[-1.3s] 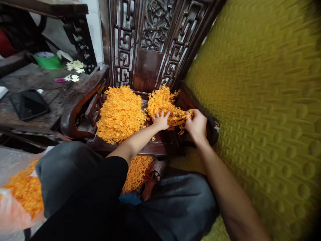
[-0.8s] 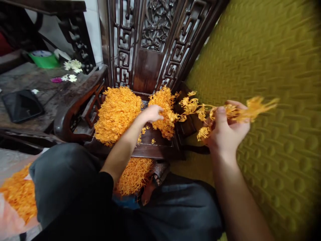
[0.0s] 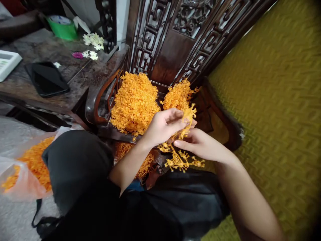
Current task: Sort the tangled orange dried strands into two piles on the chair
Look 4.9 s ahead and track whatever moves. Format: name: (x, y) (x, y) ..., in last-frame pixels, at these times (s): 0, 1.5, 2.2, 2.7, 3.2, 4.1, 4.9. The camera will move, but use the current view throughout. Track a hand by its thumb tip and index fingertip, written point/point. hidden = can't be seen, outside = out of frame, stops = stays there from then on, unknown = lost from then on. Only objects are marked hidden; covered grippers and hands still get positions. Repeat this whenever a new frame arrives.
tangled bunch of orange strands: (181, 142) (179, 139) (168, 138) (165, 129) (169, 127) (173, 128) (178, 126)
left hand: (191, 121)/(186, 121) (193, 140)/(185, 104) (182, 122)/(178, 105) (176, 111)/(173, 107) (177, 112)/(169, 112) (170, 108)/(163, 109) (168, 102)/(162, 103)
right hand: (173, 144)/(178, 147) (186, 127)/(190, 132) (227, 96)/(221, 107) (190, 117)/(183, 119) (180, 125)/(181, 126) (175, 123)/(175, 123) (186, 126)/(191, 133)

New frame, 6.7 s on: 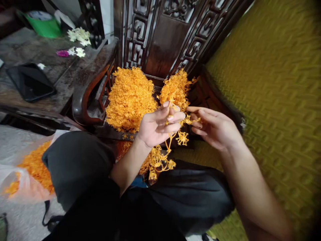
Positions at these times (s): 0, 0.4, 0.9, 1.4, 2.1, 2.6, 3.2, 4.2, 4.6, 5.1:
tangled bunch of orange strands: (170, 142) (176, 128) (175, 121) (170, 118) (171, 122) (169, 122) (169, 116) (117, 107) (127, 112) (145, 126)
left hand: (173, 106)/(165, 110) (179, 111)/(171, 111) (185, 116)/(178, 107) (169, 107)/(166, 98) (175, 109)/(170, 101) (176, 113)/(170, 103) (174, 117)/(172, 103) (118, 91)/(108, 81) (133, 96)/(123, 83) (154, 112)/(149, 96)
right hand: (196, 111)/(190, 111) (191, 117)/(193, 123) (178, 129)/(177, 126) (188, 121)/(182, 119) (184, 112)/(193, 115) (178, 119)/(179, 129) (174, 108)/(181, 122) (138, 79)/(138, 64) (128, 110)/(129, 98) (175, 99)/(179, 100)

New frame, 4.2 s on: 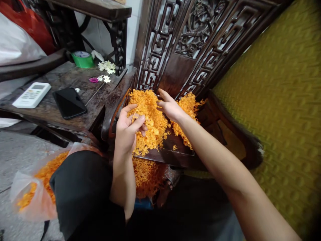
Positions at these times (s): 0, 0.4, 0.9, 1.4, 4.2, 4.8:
tangled bunch of orange strands: (143, 129) (154, 135) (170, 149) (156, 132) hidden hidden
left hand: (146, 116)/(137, 106) (161, 122)/(150, 109) (179, 137)/(173, 121) (162, 120)/(153, 110) unknown
right hand: (157, 103)/(157, 90) (158, 135)/(156, 122) (198, 127)/(201, 127) (155, 113)/(159, 106) (143, 160)/(141, 159) (146, 131)/(140, 128)

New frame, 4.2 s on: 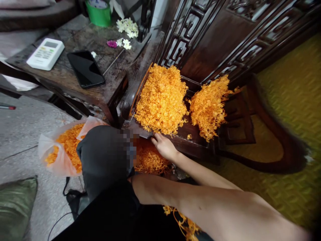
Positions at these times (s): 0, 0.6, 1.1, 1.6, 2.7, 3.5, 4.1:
tangled bunch of orange strands: hidden hidden (203, 136) (237, 149) (247, 128) (242, 136) (248, 127)
right hand: (155, 142)/(153, 141) (168, 112)/(160, 109) (216, 94)/(206, 89) (265, 135)/(246, 127) (259, 136)/(250, 129) (260, 127)/(259, 123) (250, 139)/outside

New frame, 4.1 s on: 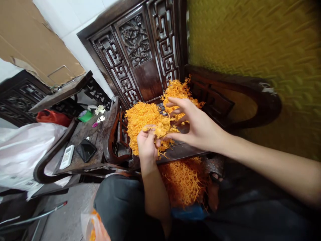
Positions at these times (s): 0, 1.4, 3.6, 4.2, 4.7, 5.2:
tangled bunch of orange strands: (160, 130) (155, 137) (173, 142) (163, 130) (145, 140) (149, 141)
left hand: (158, 126)/(154, 129) (149, 132)/(143, 137) (173, 135)/(169, 141) (156, 127)/(158, 132) (140, 130)/(141, 135) (141, 130)/(141, 135)
right hand: (167, 136)/(166, 101) (176, 117)/(177, 115) (186, 93)/(188, 104) (163, 131)/(179, 134) (181, 130)/(191, 134) (173, 125)/(168, 124)

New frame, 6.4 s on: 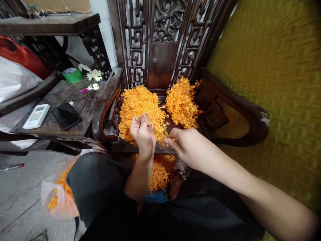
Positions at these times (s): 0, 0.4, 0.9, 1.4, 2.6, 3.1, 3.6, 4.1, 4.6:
tangled bunch of orange strands: (158, 133) (165, 135) (170, 134) (170, 139) (171, 128) (170, 128) (170, 133) (170, 133) (172, 135)
left hand: (146, 113)/(143, 121) (145, 109)/(145, 119) (158, 111)/(156, 124) (156, 115)/(159, 118) (162, 114)/(159, 127) (174, 124)/(172, 122) (177, 125)/(175, 121) (178, 129)/(177, 121) (179, 129)/(174, 134)
right hand: (167, 140)/(175, 146) (179, 131)/(178, 134) (177, 129)/(171, 118) (169, 131)/(168, 123) (193, 116)/(186, 114) (199, 114)/(193, 108) (181, 131)/(177, 123) (178, 132)/(175, 130) (186, 127)/(181, 123)

